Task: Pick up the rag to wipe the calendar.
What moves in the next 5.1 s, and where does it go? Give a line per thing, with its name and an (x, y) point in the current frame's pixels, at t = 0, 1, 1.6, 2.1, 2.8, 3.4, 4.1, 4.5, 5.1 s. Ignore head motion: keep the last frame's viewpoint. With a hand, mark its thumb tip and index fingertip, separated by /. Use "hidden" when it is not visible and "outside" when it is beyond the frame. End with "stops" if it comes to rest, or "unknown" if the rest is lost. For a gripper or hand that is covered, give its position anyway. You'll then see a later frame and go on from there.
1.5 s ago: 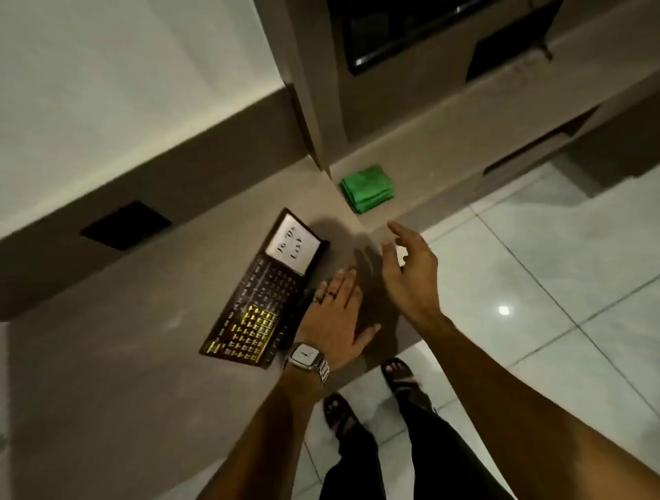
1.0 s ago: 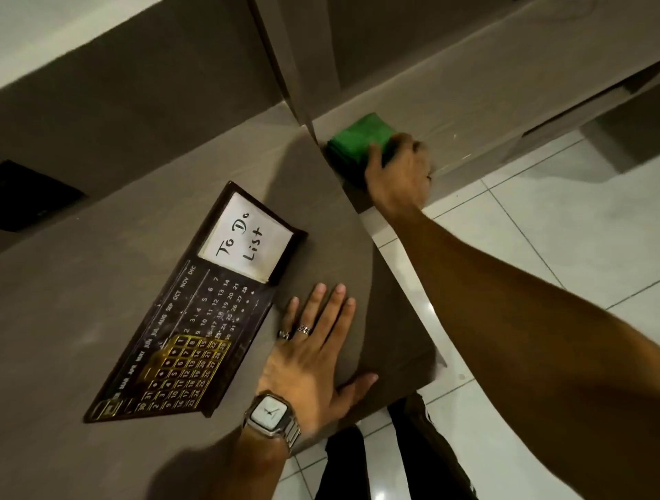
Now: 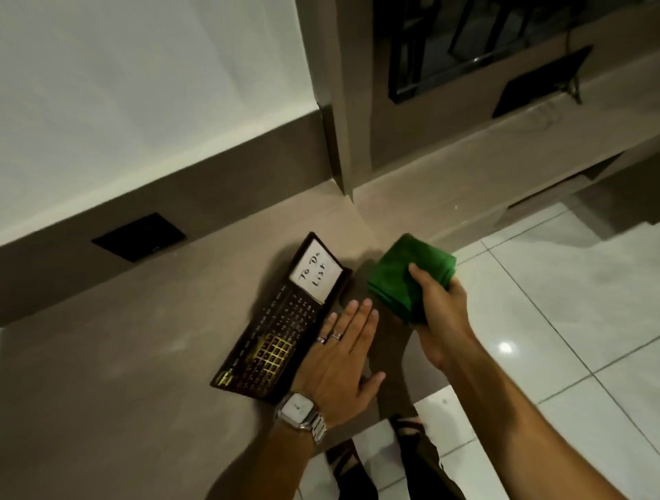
green rag: (410, 276) (275, 359) (343, 308) (335, 328) (326, 321) (284, 317) (291, 305) (286, 314) (295, 339)
dark desk calendar with to-do list: (283, 323) (302, 304) (296, 316) (296, 314) (293, 314) (295, 309) (296, 304) stops
left hand: (386, 371)/(370, 309) (254, 379)/(250, 311) (247, 377)/(251, 313) (251, 377)/(250, 309) (249, 377)/(251, 309) (257, 374)/(252, 312) (262, 376)/(257, 306) (265, 369)/(260, 307) (255, 375)/(256, 306)
right hand: (412, 266)/(419, 259) (282, 390)/(274, 333) (345, 322)/(334, 293) (327, 360)/(317, 319) (333, 331)/(327, 309) (259, 352)/(290, 314) (290, 347)/(308, 295) (287, 346)/(288, 298) (306, 370)/(296, 318)

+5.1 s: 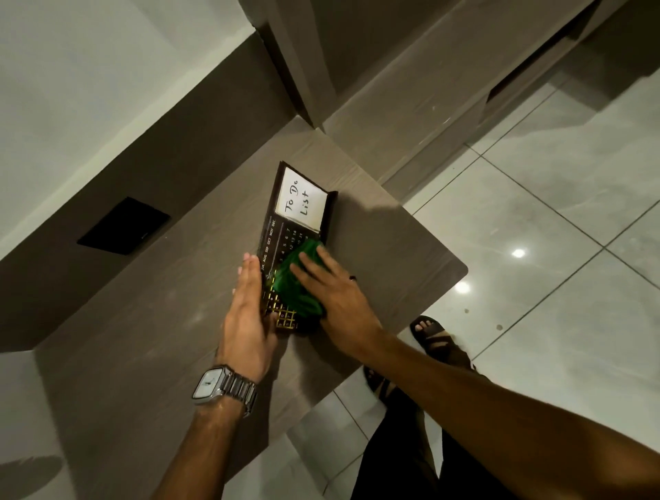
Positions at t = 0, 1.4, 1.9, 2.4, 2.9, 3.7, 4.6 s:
green rag: (299, 278) (299, 180) (309, 231) (278, 282) (282, 295) (286, 270) (319, 266)
left hand: (271, 320)/(250, 256) (285, 317)/(238, 254) (274, 316)/(253, 259) (271, 321)/(242, 262) (273, 331)/(243, 267) (269, 325)/(243, 270) (271, 323)/(245, 269)
right hand: (319, 304)/(294, 257) (306, 202)/(284, 171) (324, 245)/(305, 210) (298, 311)/(268, 266) (303, 323)/(265, 285) (305, 300)/(276, 274) (334, 297)/(314, 276)

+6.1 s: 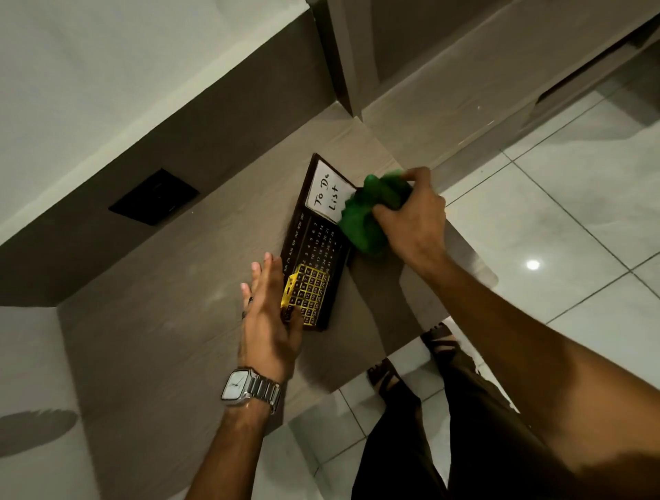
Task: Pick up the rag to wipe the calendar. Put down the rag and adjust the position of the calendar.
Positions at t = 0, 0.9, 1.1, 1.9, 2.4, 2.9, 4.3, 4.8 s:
green rag: (371, 212) (359, 202) (327, 316) (355, 238) (339, 304) (320, 261) (398, 124) (394, 130)
dark desk calendar with to-do list: (317, 244) (316, 243) (319, 241) (318, 244) (319, 243) (320, 240) (305, 256) (305, 256)
left hand: (290, 313)/(271, 253) (293, 308)/(271, 256) (293, 308)/(272, 253) (289, 311)/(271, 255) (289, 312)/(271, 254) (290, 319)/(274, 256) (432, 245)/(402, 203) (431, 246)/(401, 204)
right hand: (377, 207)/(401, 176) (359, 202)/(373, 171) (326, 313)/(326, 278) (358, 231)/(363, 202) (340, 297)/(349, 253) (350, 296)/(322, 260) (414, 151)/(395, 114) (410, 150)/(395, 124)

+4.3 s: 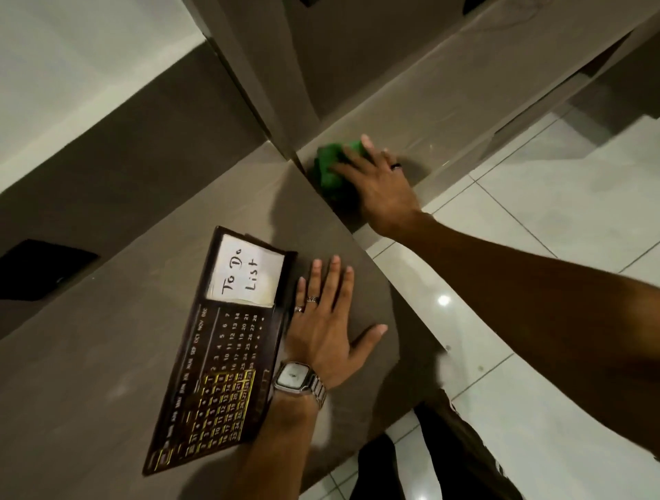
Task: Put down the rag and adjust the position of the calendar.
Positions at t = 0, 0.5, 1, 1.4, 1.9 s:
dark desk calendar with to-do list: (222, 348) (222, 348) (244, 330) (219, 349) (158, 354)
left hand: (380, 322)/(346, 267) (379, 326)/(344, 269) (225, 367)/(188, 317) (151, 447)/(129, 444) (42, 429)/(32, 412)
right hand: (360, 200)/(334, 158) (352, 203)/(334, 171) (243, 242)/(234, 243) (247, 244)/(232, 252) (211, 281)/(200, 300)

